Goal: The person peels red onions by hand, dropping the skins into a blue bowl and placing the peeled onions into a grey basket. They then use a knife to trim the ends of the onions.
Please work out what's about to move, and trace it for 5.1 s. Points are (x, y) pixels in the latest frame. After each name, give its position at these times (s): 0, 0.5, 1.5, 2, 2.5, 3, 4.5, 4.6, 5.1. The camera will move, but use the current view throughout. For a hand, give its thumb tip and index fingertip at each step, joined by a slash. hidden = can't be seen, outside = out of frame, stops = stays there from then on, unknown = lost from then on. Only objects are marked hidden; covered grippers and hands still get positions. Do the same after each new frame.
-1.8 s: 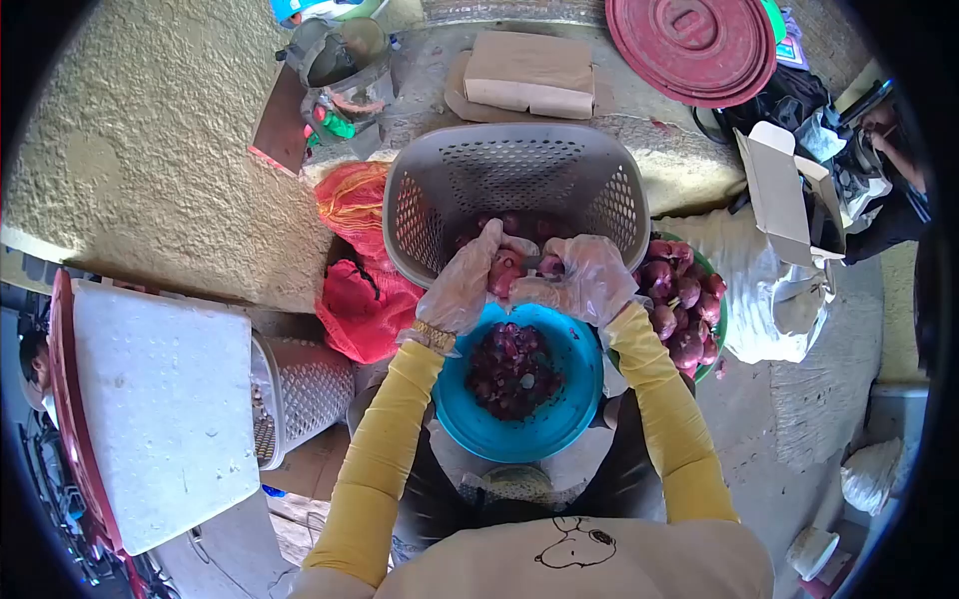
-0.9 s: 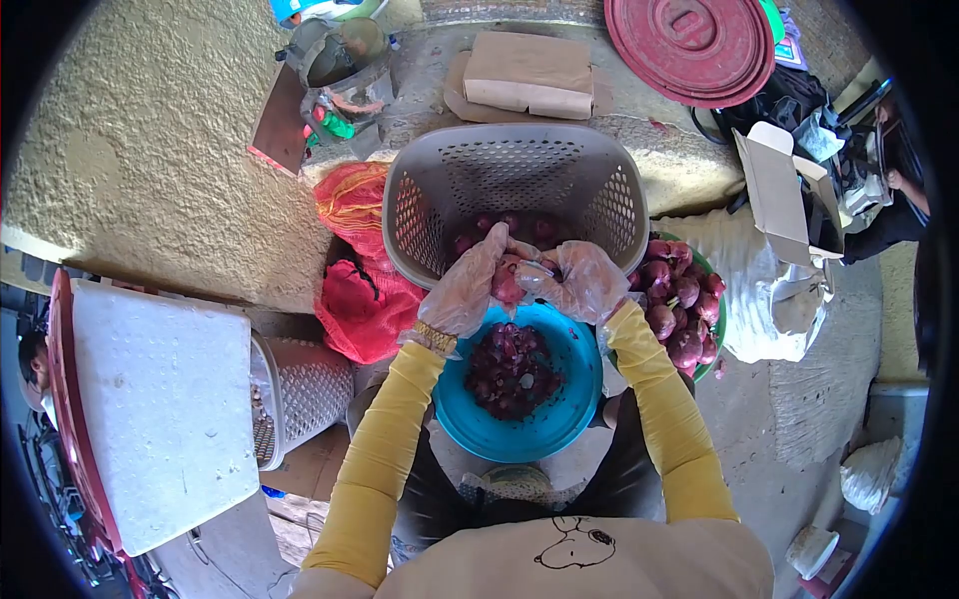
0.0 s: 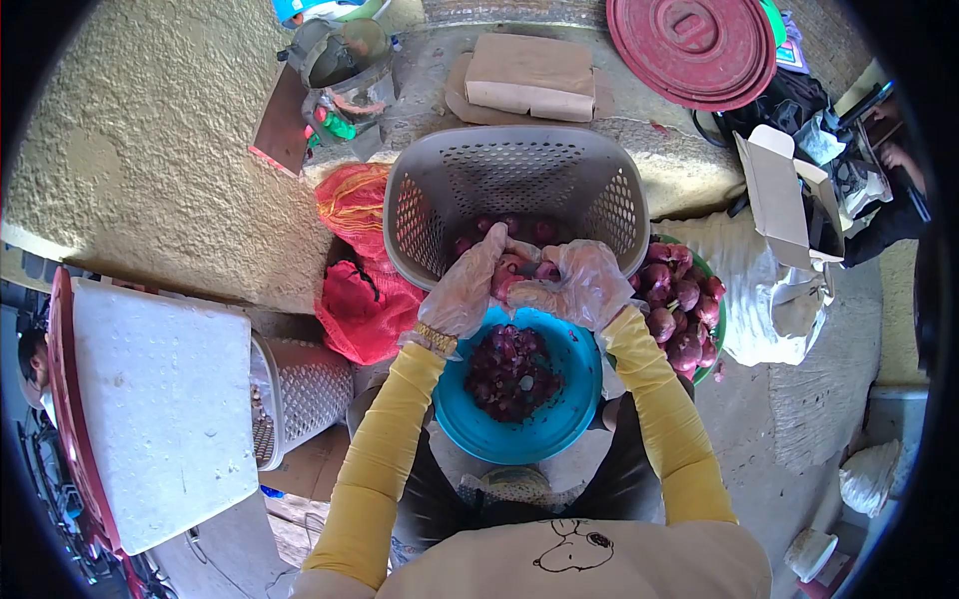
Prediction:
red onion: (508, 277) (501, 273) (500, 254) (504, 250) (504, 252) (504, 255) (505, 261) (509, 260) (489, 248)
small knife with pink handle: (532, 274) (533, 289) (529, 262) (534, 260) (532, 260) (532, 263) (534, 263) (538, 262) (541, 301)
left hand: (497, 232)/(531, 259) (491, 230)/(520, 266) (469, 223)/(512, 230) (471, 223)/(512, 225) (470, 224)/(511, 228) (468, 226)/(507, 230) (476, 225)/(514, 234) (485, 231)/(521, 237) (459, 215)/(495, 218)
right hand: (515, 304)/(543, 269) (510, 311)/(534, 284) (501, 293)/(534, 269) (504, 279)/(535, 268) (501, 282)/(535, 269) (507, 280)/(523, 275) (513, 278)/(528, 269) (515, 277)/(529, 272) (507, 336)/(530, 307)

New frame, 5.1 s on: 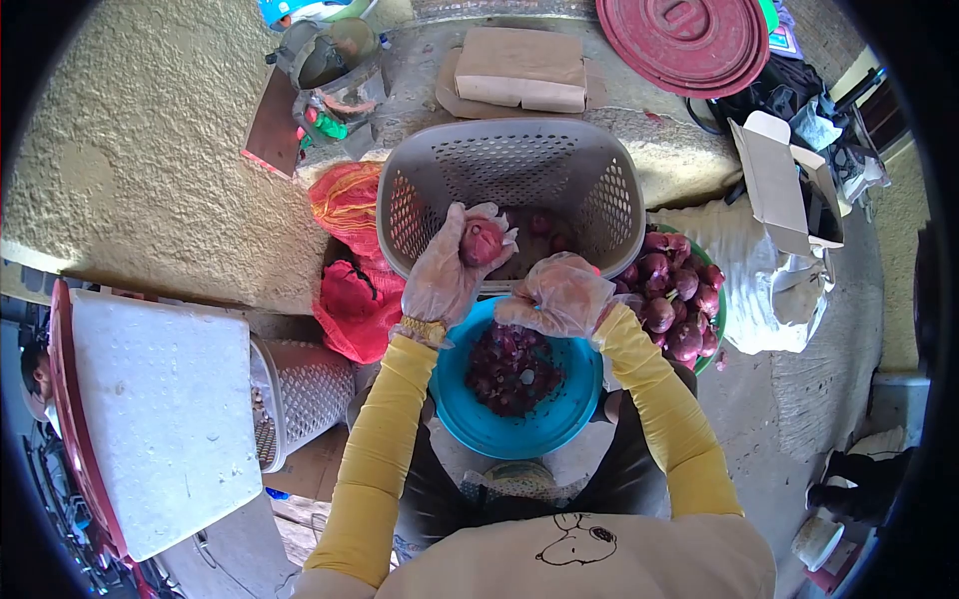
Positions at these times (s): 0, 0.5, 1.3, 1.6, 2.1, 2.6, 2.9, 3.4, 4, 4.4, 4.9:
red onion: (481, 241) (502, 251) (503, 253) (505, 251) (489, 249) (489, 249) (499, 254) stops
small knife with pink handle: (536, 294) (532, 256) (535, 254) (538, 264) (554, 291) (531, 262) (530, 256) (534, 257) (534, 263) (530, 257) (534, 254)
left hand: (450, 209)/(487, 211) (476, 217)/(516, 227) (480, 221)/(518, 230) (487, 225)/(523, 232) (459, 214)/(500, 222) (466, 213)/(503, 221) (477, 216)/(513, 229) (480, 216)/(517, 232) (482, 220)/(519, 237) (480, 215)/(514, 229) (479, 219)/(521, 232)
right hand: (503, 329)/(525, 299) (510, 284)/(549, 259) (509, 269)/(534, 260) (507, 276)/(530, 270) (505, 341)/(531, 304) (507, 295)/(540, 260) (513, 290)/(541, 258) (509, 275)/(523, 251) (508, 278)/(528, 275) (508, 288)/(530, 252) (508, 272)/(523, 251)

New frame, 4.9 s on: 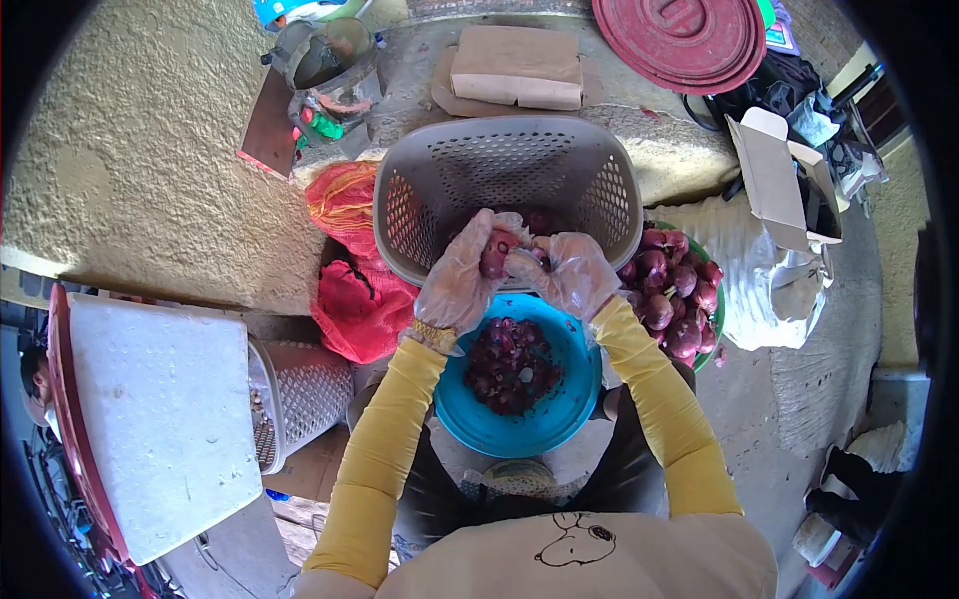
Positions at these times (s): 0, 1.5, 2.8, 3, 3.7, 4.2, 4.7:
red onion: (499, 250) (494, 249) (491, 252) (480, 248) (496, 249) stops
small knife with pink handle: (532, 252) (533, 262) (529, 282) (535, 292) (526, 248) (524, 252) (532, 250)
left hand: (476, 217)/(519, 230) (465, 209)/(505, 217) (463, 211)/(502, 221) (450, 213)/(490, 220) (476, 219)/(506, 219) (476, 215)/(504, 216) (479, 217)/(513, 221)
right hand: (506, 270)/(520, 249) (503, 281)/(526, 262) (500, 306)/(524, 283) (501, 323)/(522, 297) (495, 287)/(519, 255) (493, 280)/(513, 253) (506, 261)/(518, 256)

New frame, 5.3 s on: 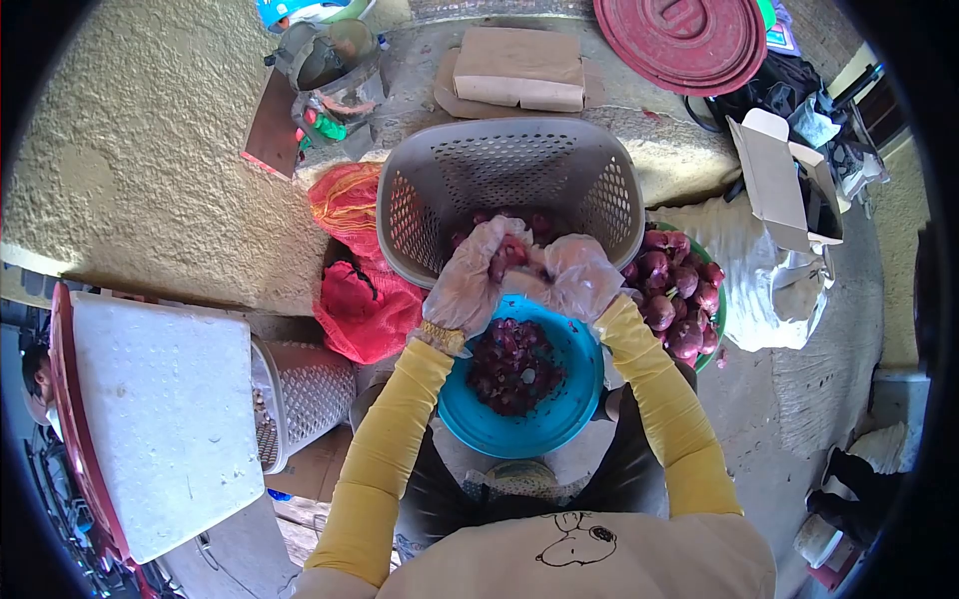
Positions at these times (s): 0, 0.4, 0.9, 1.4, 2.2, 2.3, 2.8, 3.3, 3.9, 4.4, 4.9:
red onion: (508, 255) (489, 247) (500, 247) (503, 255) (497, 248) (498, 248) (499, 248) (483, 246) (500, 238) (491, 237) (487, 233)
small knife with pink handle: (538, 270) (526, 258) (528, 250) (535, 260) (525, 249) (525, 250) (525, 255) (522, 272) (537, 237) (535, 235) (524, 230)
left hand: (491, 229)/(520, 229) (462, 211)/(495, 215) (477, 214)/(513, 223) (484, 221)/(519, 230) (470, 213)/(507, 219) (469, 213)/(509, 220) (470, 213)/(510, 222) (449, 209)/(491, 215) (469, 215)/(514, 216) (459, 207)/(499, 203) (448, 201)/(492, 208)
right hand: (507, 280)/(530, 267) (504, 287)/(537, 261) (504, 273)/(525, 254) (507, 269)/(514, 253) (496, 287)/(527, 242) (497, 285)/(524, 245) (499, 272)/(513, 253) (501, 298)/(513, 266) (507, 261)/(540, 242) (504, 271)/(535, 243) (498, 263)/(532, 233)

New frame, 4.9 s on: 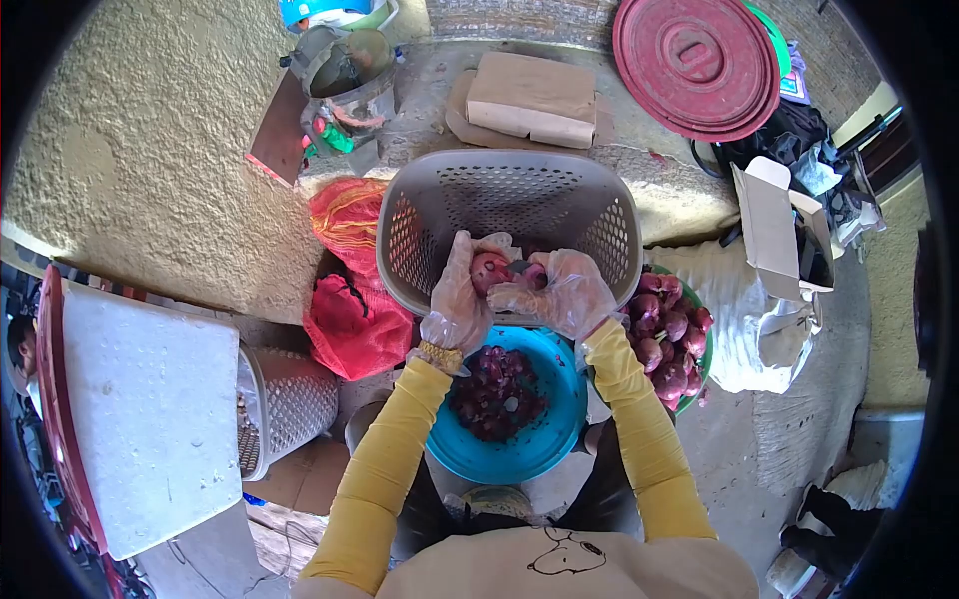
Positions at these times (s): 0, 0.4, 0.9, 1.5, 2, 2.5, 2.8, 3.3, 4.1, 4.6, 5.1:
red onion: (489, 271) (494, 273) (491, 277) (496, 290) (494, 282) (497, 277) (490, 269) (498, 274) (497, 289) (493, 277) (497, 269)
small knife with pink handle: (526, 271) (525, 273) (524, 275) (525, 293) (522, 283) (528, 270) (534, 268) (531, 268) (521, 289) (523, 276) (521, 270)
left hand: (454, 236)/(496, 246) (461, 236)/(502, 248) (463, 237)/(505, 252) (473, 247)/(512, 267) (464, 241)/(503, 258) (476, 243)/(514, 252) (462, 239)/(506, 245) (470, 242)/(512, 251) (474, 241)/(518, 270) (465, 240)/(504, 254) (482, 246)/(504, 248)
right hand: (498, 304)/(533, 273) (499, 302)/(527, 275) (496, 291)/(508, 269) (503, 306)/(525, 291) (497, 317)/(533, 281) (503, 311)/(543, 268) (509, 305)/(545, 261) (508, 305)/(539, 270) (505, 316)/(502, 272) (495, 304)/(531, 283) (497, 287)/(523, 281)

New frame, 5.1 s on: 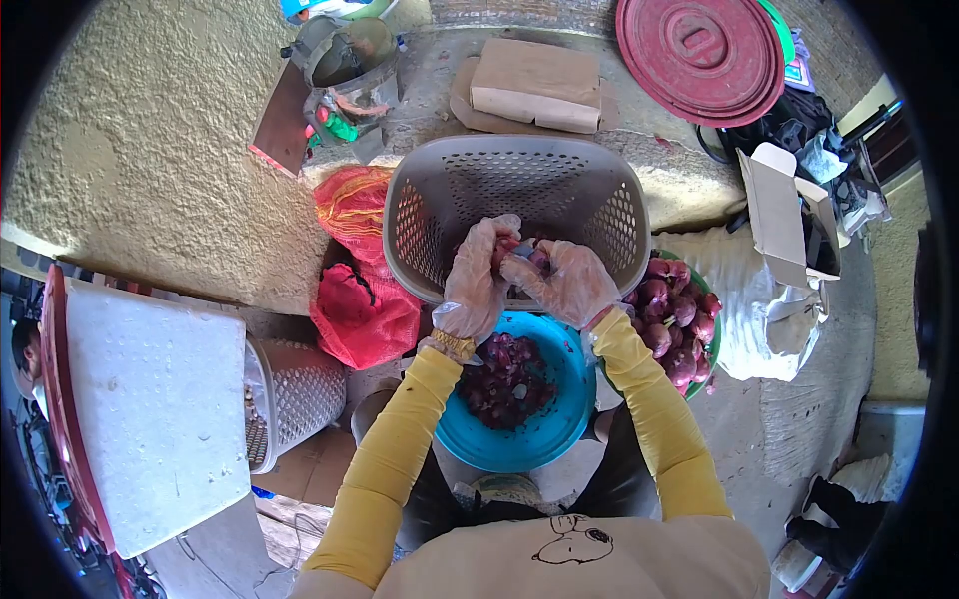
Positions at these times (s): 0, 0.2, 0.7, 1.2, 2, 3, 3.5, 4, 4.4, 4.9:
red onion: (506, 253) (506, 251) (474, 241) (472, 235) (483, 247) (495, 246) (501, 246) (495, 245) (490, 244) (487, 252)
small knife with pink handle: (530, 253) (533, 254) (540, 245) (550, 256) (531, 257) (526, 252) (532, 251) (529, 253) (528, 252) (530, 263)
left hand: (490, 229)/(513, 232) (485, 226)/(512, 231) (441, 217)/(467, 218) (436, 218)/(478, 214) (437, 213)/(482, 212) (461, 218)/(496, 223) (473, 222)/(502, 217) (473, 219)/(489, 211) (463, 227)/(484, 220) (470, 231)/(494, 226)
right hand: (506, 270)/(532, 265) (509, 269)/(532, 270) (528, 257)/(523, 253) (539, 244)/(524, 242) (507, 291)/(532, 255) (505, 279)/(537, 256) (506, 278)/(537, 245) (503, 274)/(541, 253) (498, 277)/(539, 255) (501, 282)/(543, 256)

